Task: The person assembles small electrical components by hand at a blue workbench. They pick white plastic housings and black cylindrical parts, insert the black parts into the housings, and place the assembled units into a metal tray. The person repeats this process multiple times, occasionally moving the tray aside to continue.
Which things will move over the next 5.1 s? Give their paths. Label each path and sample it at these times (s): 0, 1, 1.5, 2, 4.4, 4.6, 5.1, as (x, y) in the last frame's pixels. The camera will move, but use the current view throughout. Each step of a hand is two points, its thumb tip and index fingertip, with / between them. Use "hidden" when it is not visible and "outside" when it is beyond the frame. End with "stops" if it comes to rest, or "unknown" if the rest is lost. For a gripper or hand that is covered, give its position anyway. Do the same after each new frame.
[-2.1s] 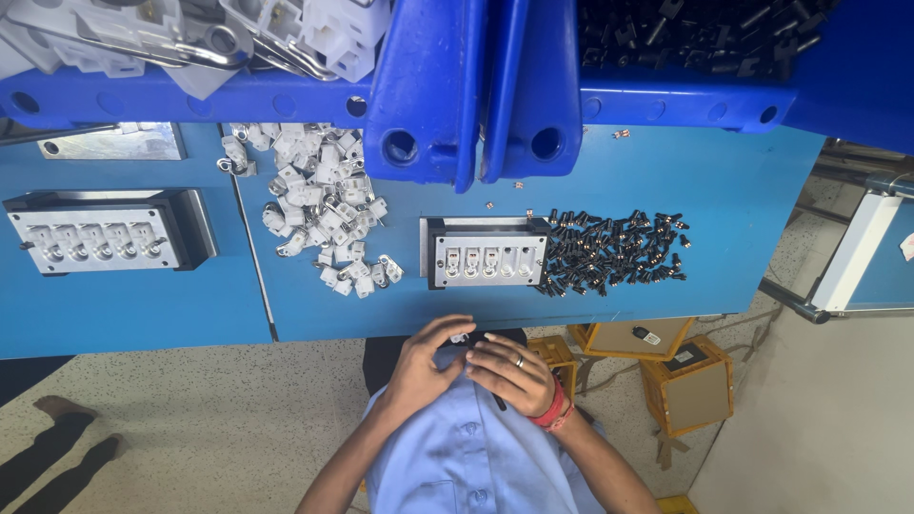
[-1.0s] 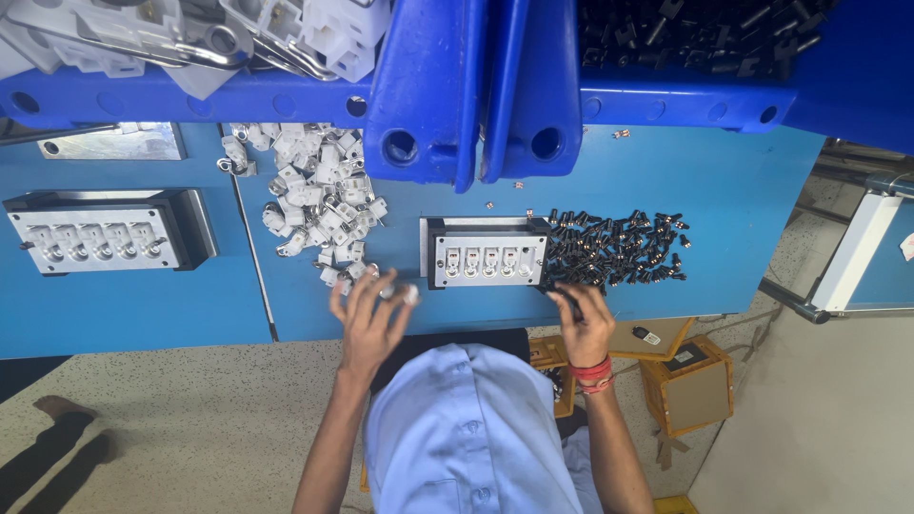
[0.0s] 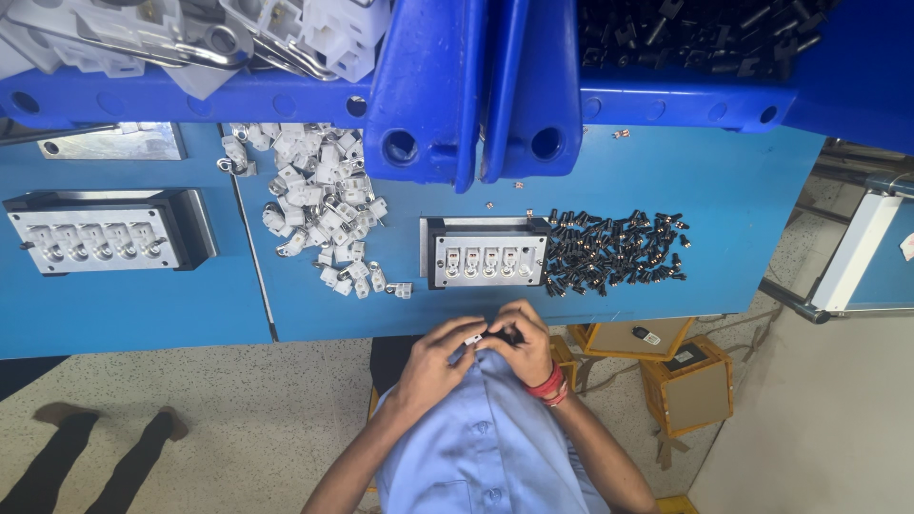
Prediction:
metal tray with five slots: (488, 261) (488, 261) (488, 261) (298, 317) hidden hidden hidden
white plastic housing: (473, 340) (469, 327) (530, 259) hidden hidden hidden hidden
left hand: (472, 348)/(482, 322) (482, 359)/(488, 315) (478, 300)/(476, 282) (284, 331)/(281, 319) unknown
right hand: (477, 343)/(492, 326) (503, 374)/(503, 355) (519, 278)/(537, 246) (563, 297)/(571, 282) (555, 204)/(549, 184) (555, 198)/(552, 183) (566, 290)/(566, 281)

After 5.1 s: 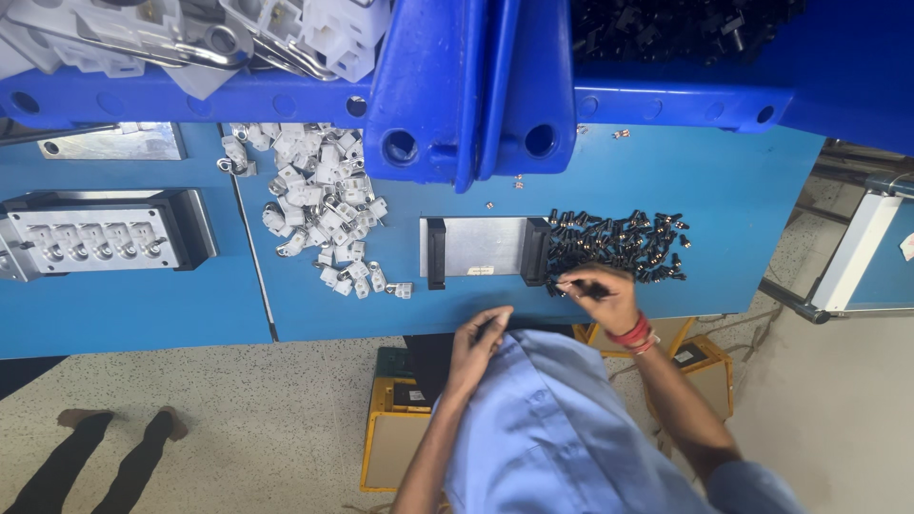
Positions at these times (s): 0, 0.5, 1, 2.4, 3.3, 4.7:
black cylindrical part: hidden hidden (476, 349) (473, 335) (507, 297) (507, 297)
thin black pick tool: hidden (493, 350) (499, 372) hidden hidden hidden
left hand: (505, 318)/(512, 312) (475, 330)/(483, 326) (479, 357)/(477, 353) (469, 334)/(467, 331) (463, 336)/(469, 326) (464, 327)/(477, 322)
right hand: (566, 289)/(566, 280) (488, 340)/(486, 322) (485, 364)/(487, 346) (477, 342)/(482, 333) (477, 190)/(479, 179) (510, 190)/(533, 181)

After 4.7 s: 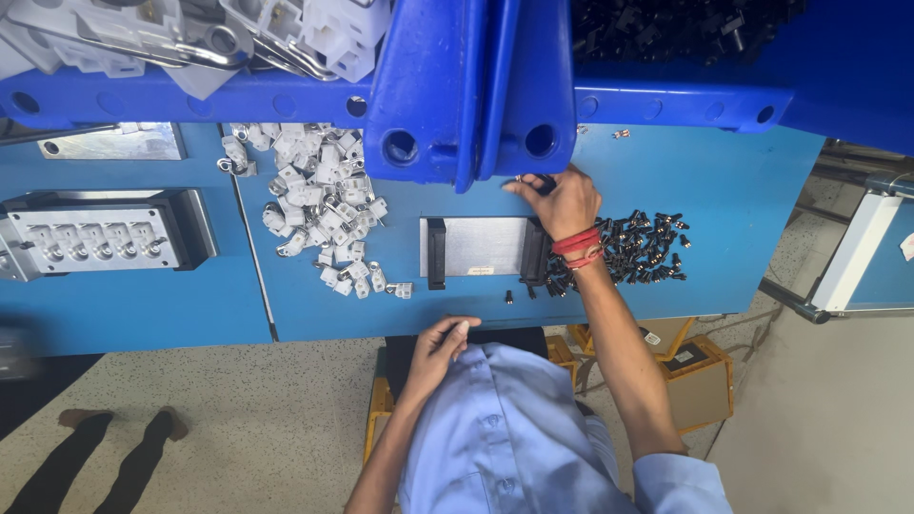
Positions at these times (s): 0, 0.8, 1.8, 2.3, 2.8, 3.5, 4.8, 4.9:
left hand: (465, 327)/(478, 322) (478, 389)/(476, 384) (462, 331)/(465, 324) (481, 367)/(482, 342) (456, 323)/(462, 309) (488, 352)/(488, 348) (478, 349)/(488, 340) (478, 360)/(486, 354)
right hand: (510, 189)/(533, 180) (481, 397)/(483, 373) (514, 293)/(507, 295) (482, 373)/(485, 352) (507, 190)/(527, 174) (497, 359)/(497, 348) (493, 352)/(497, 342) (486, 366)/(493, 354)

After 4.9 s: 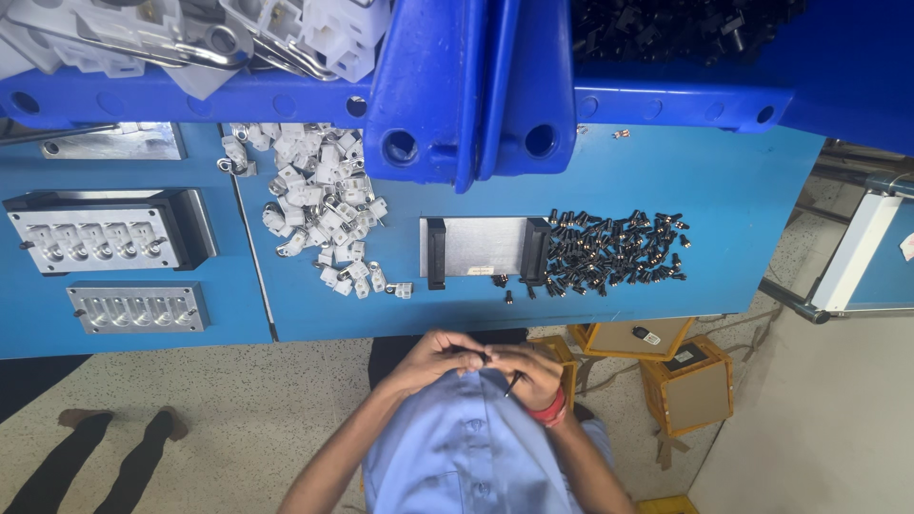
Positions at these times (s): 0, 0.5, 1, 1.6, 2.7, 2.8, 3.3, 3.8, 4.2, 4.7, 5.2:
black cylindrical part: (486, 357) (486, 374) (494, 340) (502, 364) (480, 323) (478, 320) (495, 298) stops
black cylindrical part: hidden hidden hidden hidden hidden hidden hidden hidden (475, 356) (483, 302) (483, 302)
thin black pick tool: (511, 384) (519, 390) (518, 353) (530, 388) hidden hidden hidden hidden hidden hidden hidden
left hand: (479, 362)/(487, 355) (483, 381)/(487, 374) (492, 343)/(497, 335) (498, 365)/(504, 360) (484, 366)/(484, 363) (475, 331)/(470, 323) (445, 334)/(453, 323) (448, 325)/(453, 322) (486, 370)/(487, 340) (452, 321)/(455, 309) (467, 323)/(476, 310)
right hand: (487, 367)/(494, 356) (494, 386)/(494, 370) (504, 350)/(498, 334) (506, 372)/(510, 356) (488, 372)/(486, 347) (494, 334)/(491, 315) (548, 83)/(543, 72) (491, 285)/(481, 279) (483, 365)/(485, 346) (614, 175)/(609, 165) (604, 161)/(603, 145)

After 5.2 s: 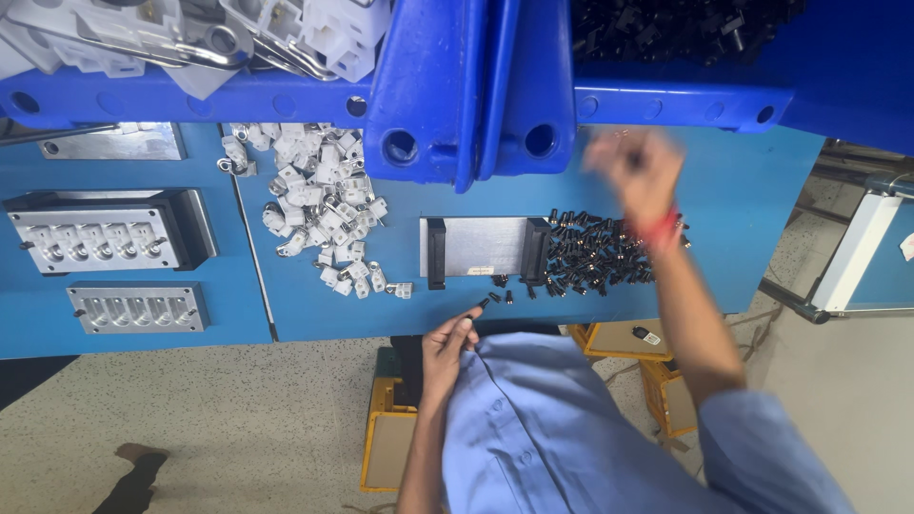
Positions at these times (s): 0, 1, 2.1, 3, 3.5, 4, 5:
metal tray with five slots: (137, 307) (137, 307) (137, 307) (158, 306) (500, 265) (488, 262) (488, 262)
white plastic housing: (401, 290) (401, 290) (401, 290) (401, 290) (401, 290) (413, 306) (440, 342)
left hand: (468, 322)/(478, 310) (490, 317)/(480, 303) (486, 339)/(496, 333) (185, 309)/(160, 287) (521, 300)/(523, 237) (460, 303)/(425, 272) (445, 348)/(449, 324)
right hand: (605, 161)/(604, 146) (526, 311)/(533, 297) (502, 351)/(501, 345) (464, 358)/(457, 351) (522, 354)/(522, 344) (543, 329)/(541, 320) (479, 377)/(472, 368)

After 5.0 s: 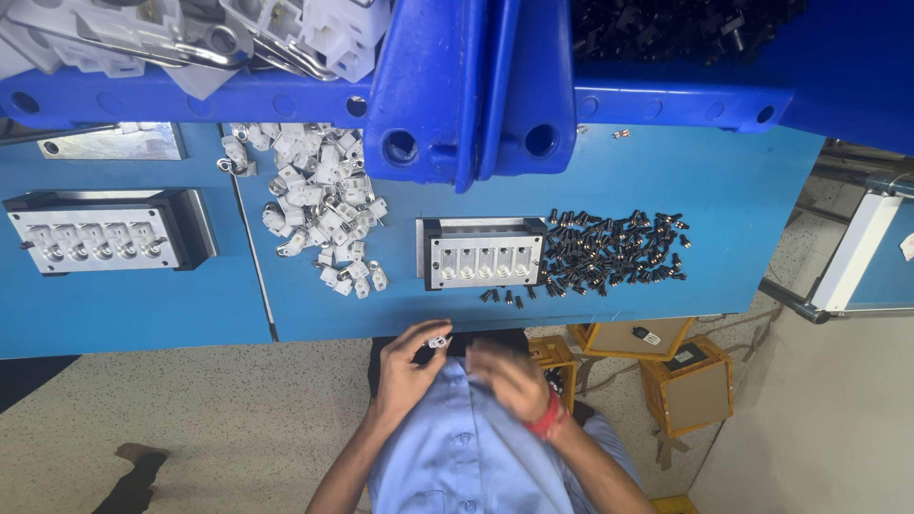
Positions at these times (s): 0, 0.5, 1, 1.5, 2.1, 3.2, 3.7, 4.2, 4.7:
white plastic housing: (438, 341) (449, 342) (526, 258) stops
white plastic housing: hidden hidden hidden (390, 283) (461, 326) (440, 342) (509, 283) (506, 260) (506, 260)
white plastic housing: hidden hidden hidden hidden (363, 298) (363, 298) (363, 298) (402, 322) (435, 324)
black cylindrical part: (486, 296) (486, 296) (486, 296) (486, 296) (486, 296) (486, 296) (486, 296) (488, 296) (452, 341)
thin black pick tool: hidden hidden hidden hidden (500, 372) (487, 404) hidden hidden hidden
left hand: (443, 347)/(447, 324) (458, 353)/(463, 326) (388, 299)/(385, 276) (407, 295)/(396, 280) (463, 335)/(468, 309) (445, 347)/(451, 321) (381, 320)/(379, 298) (408, 326)/(395, 320) (443, 333)/(443, 309)
right hand: (477, 376)/(471, 367) (480, 394)/(478, 377) (515, 278)/(531, 252) (510, 297)/(507, 284) (487, 340)/(496, 341) (466, 382)/(458, 369) (494, 297)/(510, 273) (487, 316)/(497, 299) (460, 348)/(458, 339)

